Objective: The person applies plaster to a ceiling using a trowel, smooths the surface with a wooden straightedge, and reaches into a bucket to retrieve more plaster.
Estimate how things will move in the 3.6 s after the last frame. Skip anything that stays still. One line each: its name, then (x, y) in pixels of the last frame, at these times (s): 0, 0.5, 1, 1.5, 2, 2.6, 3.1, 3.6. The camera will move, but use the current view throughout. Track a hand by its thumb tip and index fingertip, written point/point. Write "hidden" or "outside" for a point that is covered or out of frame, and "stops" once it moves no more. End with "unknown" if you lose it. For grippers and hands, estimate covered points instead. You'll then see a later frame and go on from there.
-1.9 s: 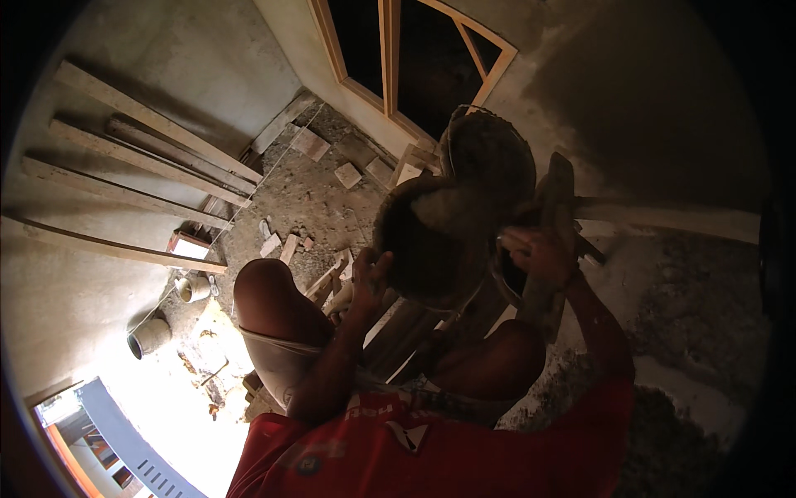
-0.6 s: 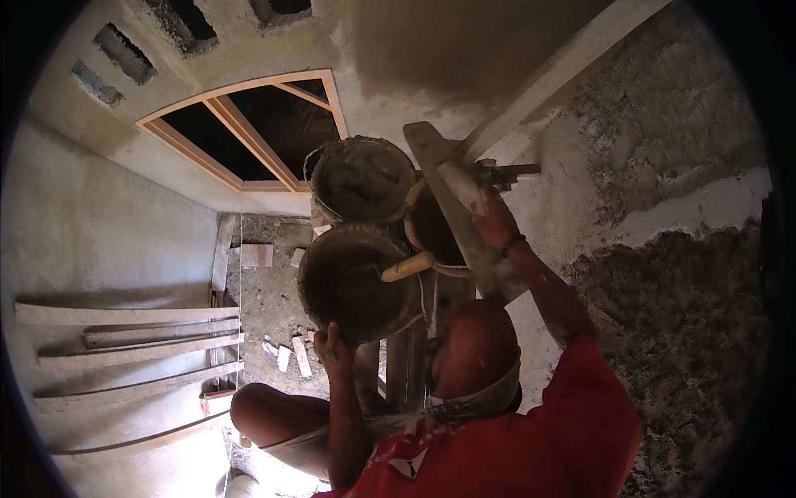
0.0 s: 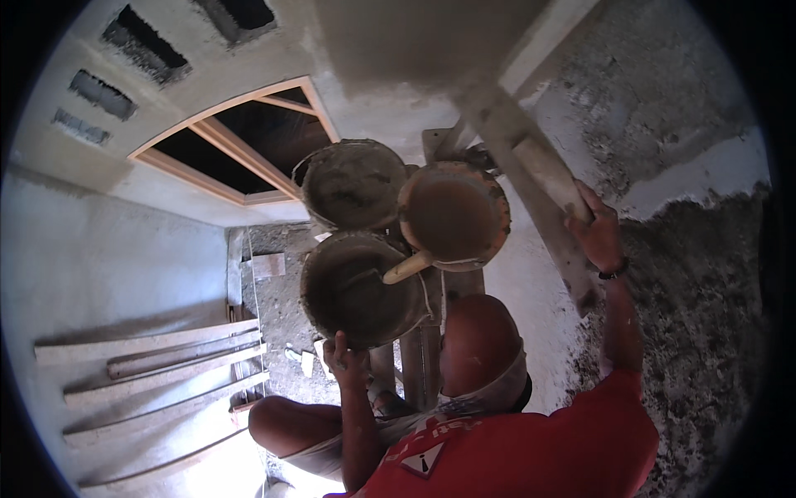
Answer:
long wooden plastering float: (537, 189) (321, 183) (315, 198) stops
orange water bucket: (454, 215) (454, 215) (454, 215) (454, 215) (450, 218) (511, 210) (461, 234) (442, 237)
left hand: (364, 343)/(341, 332) (348, 334)/(348, 338) (355, 341)/(354, 342) (350, 339)/(355, 339) (364, 347)/(358, 338) (386, 350)/(379, 342) (385, 344)/(366, 339) (384, 340)/(368, 338)
right hand: (569, 216)/(573, 179) (357, 161)/(334, 157) (335, 172)/(315, 172) (488, 184)/(500, 166) (500, 226)/(500, 222) (568, 230)/(560, 227) (550, 231)/(545, 218) (538, 222)/(535, 206)

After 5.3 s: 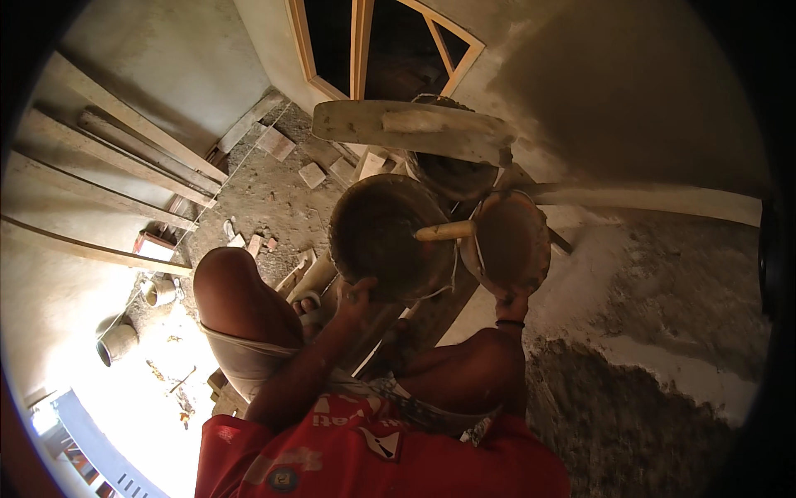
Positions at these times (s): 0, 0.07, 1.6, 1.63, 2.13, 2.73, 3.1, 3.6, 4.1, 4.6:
trowel with wooden handle: (417, 234) (417, 234) (419, 231) (417, 233) (419, 254) (418, 259) (422, 259) (421, 257) (417, 250) hidden
orange water bucket: (506, 243) (506, 242) (506, 227) stops
left hand: (370, 281)/(376, 281) (369, 280)/(377, 281) (377, 282)/(384, 277) (378, 283)/(385, 278) (371, 275)/(376, 265) (372, 280)/(361, 256) (368, 273)/(367, 258) (372, 279)/(371, 264) (375, 276)/(374, 260) (380, 276)/(380, 271)
right hand: (514, 284)/(518, 280) (511, 282)/(515, 277) (427, 227)/(427, 221) (422, 229)/(424, 224) (420, 259)/(426, 259) (427, 253)/(425, 244) (437, 260)/(437, 254) (428, 254)/(428, 250) (432, 251)/(436, 249) (401, 233)/(409, 227)

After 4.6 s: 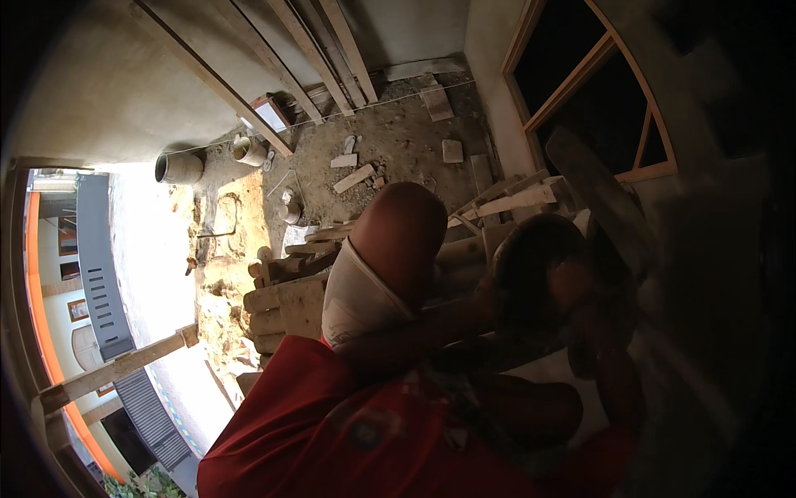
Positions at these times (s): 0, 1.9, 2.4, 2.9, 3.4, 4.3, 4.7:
dark plaster bucket with wire handle: (539, 268) (542, 266) (540, 274) (527, 303) (620, 420) hidden hidden
left hand: (500, 294)/(500, 290) (513, 298)/(515, 290) (508, 298)/(510, 286) (489, 316)/(490, 305) (557, 440)/(569, 412) unknown
right hand: (551, 278)/(558, 278) (549, 313)/(557, 311) (576, 302)/(579, 305) (579, 325)/(579, 322) outside unknown

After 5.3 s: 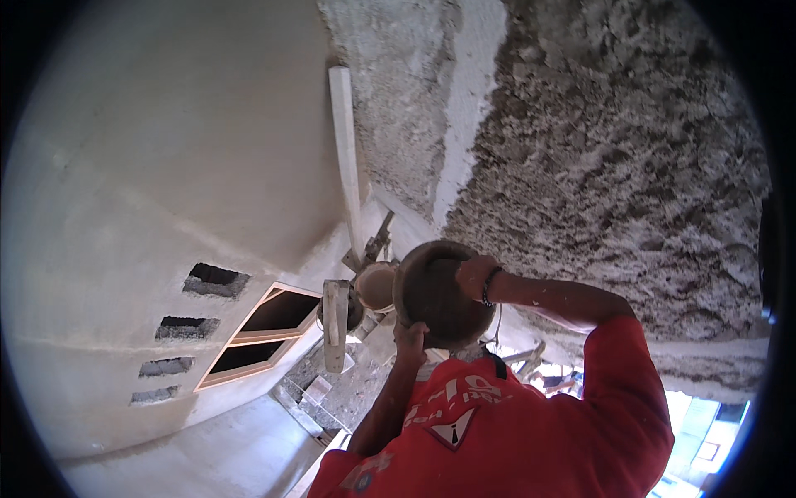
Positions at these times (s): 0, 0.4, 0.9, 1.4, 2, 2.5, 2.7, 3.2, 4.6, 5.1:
dark plaster bucket with wire handle: (445, 294) (471, 293) (511, 298) (528, 330) (548, 367) (565, 380) (573, 384) (576, 399) (606, 386) (625, 387)
trowel with wooden handle: (454, 276) (482, 307) (524, 315) (548, 339) (581, 380) (575, 387) (597, 392) (586, 400) (628, 398) (612, 399)
left hand: (424, 328)/(417, 311) (446, 326)/(441, 309) (474, 315)/(472, 299) (498, 327)/(499, 309) (526, 357)/(528, 336) (549, 370)/(550, 359) (557, 373)/(561, 362) (565, 387)/(572, 367) (588, 382)/(593, 366) (610, 389)/(621, 366)
right hand: (468, 286)/(470, 283) (496, 320)/(497, 318) (522, 331)/(521, 329) (542, 350)/(543, 353) (572, 390)/(572, 390) (568, 399)/(564, 397) (598, 400)/(596, 401) (572, 424)/(570, 422) (629, 404)/(629, 404) (613, 415)/(611, 411)

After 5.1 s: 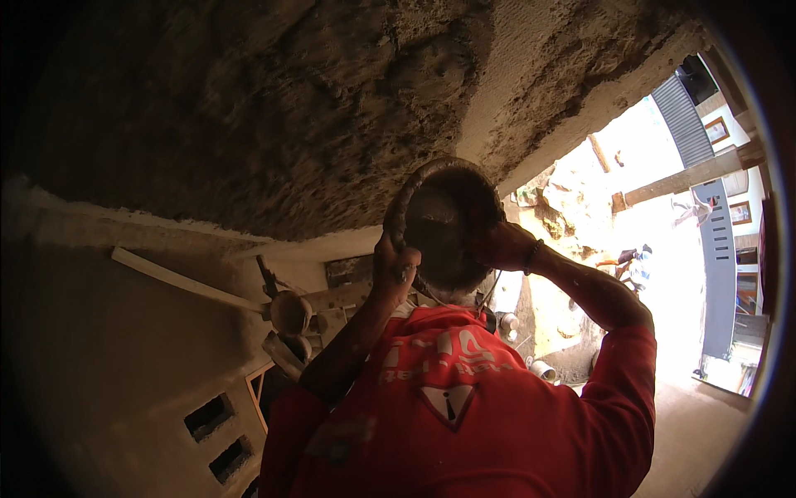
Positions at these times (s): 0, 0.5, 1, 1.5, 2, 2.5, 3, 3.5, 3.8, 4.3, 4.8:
dark plaster bucket with wire handle: (444, 227) (436, 221) (419, 231) (424, 235) (423, 224) (396, 225) (392, 240) (400, 227) (396, 220) (353, 215) (331, 227)
trowel with wooden handle: (463, 243) (478, 216) (533, 191) (518, 133) (473, 235) (444, 203) hidden (458, 171) (453, 218) (391, 201) outside
left hand: (417, 252)/(410, 217) (404, 264)/(388, 231) (387, 287)/(369, 253) (394, 283)/(377, 246) (390, 268)/(379, 222) (356, 285)/(333, 235) (357, 293)/(335, 249) (365, 277)/(346, 237) (365, 265)/(347, 227) (320, 281)/(281, 224) (299, 305)/(258, 247)
right hand: (484, 255)/(479, 252) (507, 234)/(494, 218) (573, 154)/(548, 131) (570, 130)/(547, 112) (486, 237)/(481, 230) (484, 207)/(468, 194) outside (478, 172)/(470, 164) (462, 216)/(459, 205) (432, 189)/(414, 177) outside

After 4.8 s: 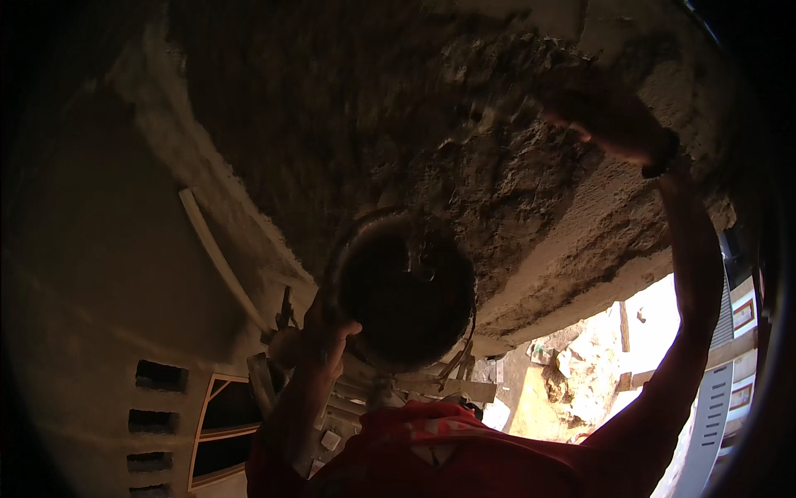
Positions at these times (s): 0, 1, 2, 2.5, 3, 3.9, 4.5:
dark plaster bucket with wire handle: (400, 290) (447, 296) (383, 269) (417, 279) (463, 284) (471, 266) (494, 291)
trowel with wooden handle: (522, 103) (478, 307) (497, 21) (497, 208) (493, 300) (624, 94) (547, 272)
left hand: (352, 331)/(335, 278) (410, 316)/(407, 273) (327, 314)/(318, 260) (365, 309)/(362, 263) (424, 301)/(424, 260) (413, 298)/(407, 246) (455, 304)/(450, 253)
right hand: (556, 115)/(542, 98) (491, 316)/(494, 311) (531, 25)/(518, 30) (543, 213)/(536, 193) (506, 313)/(497, 297) (662, 104)/(645, 95) (561, 281)/(565, 275)

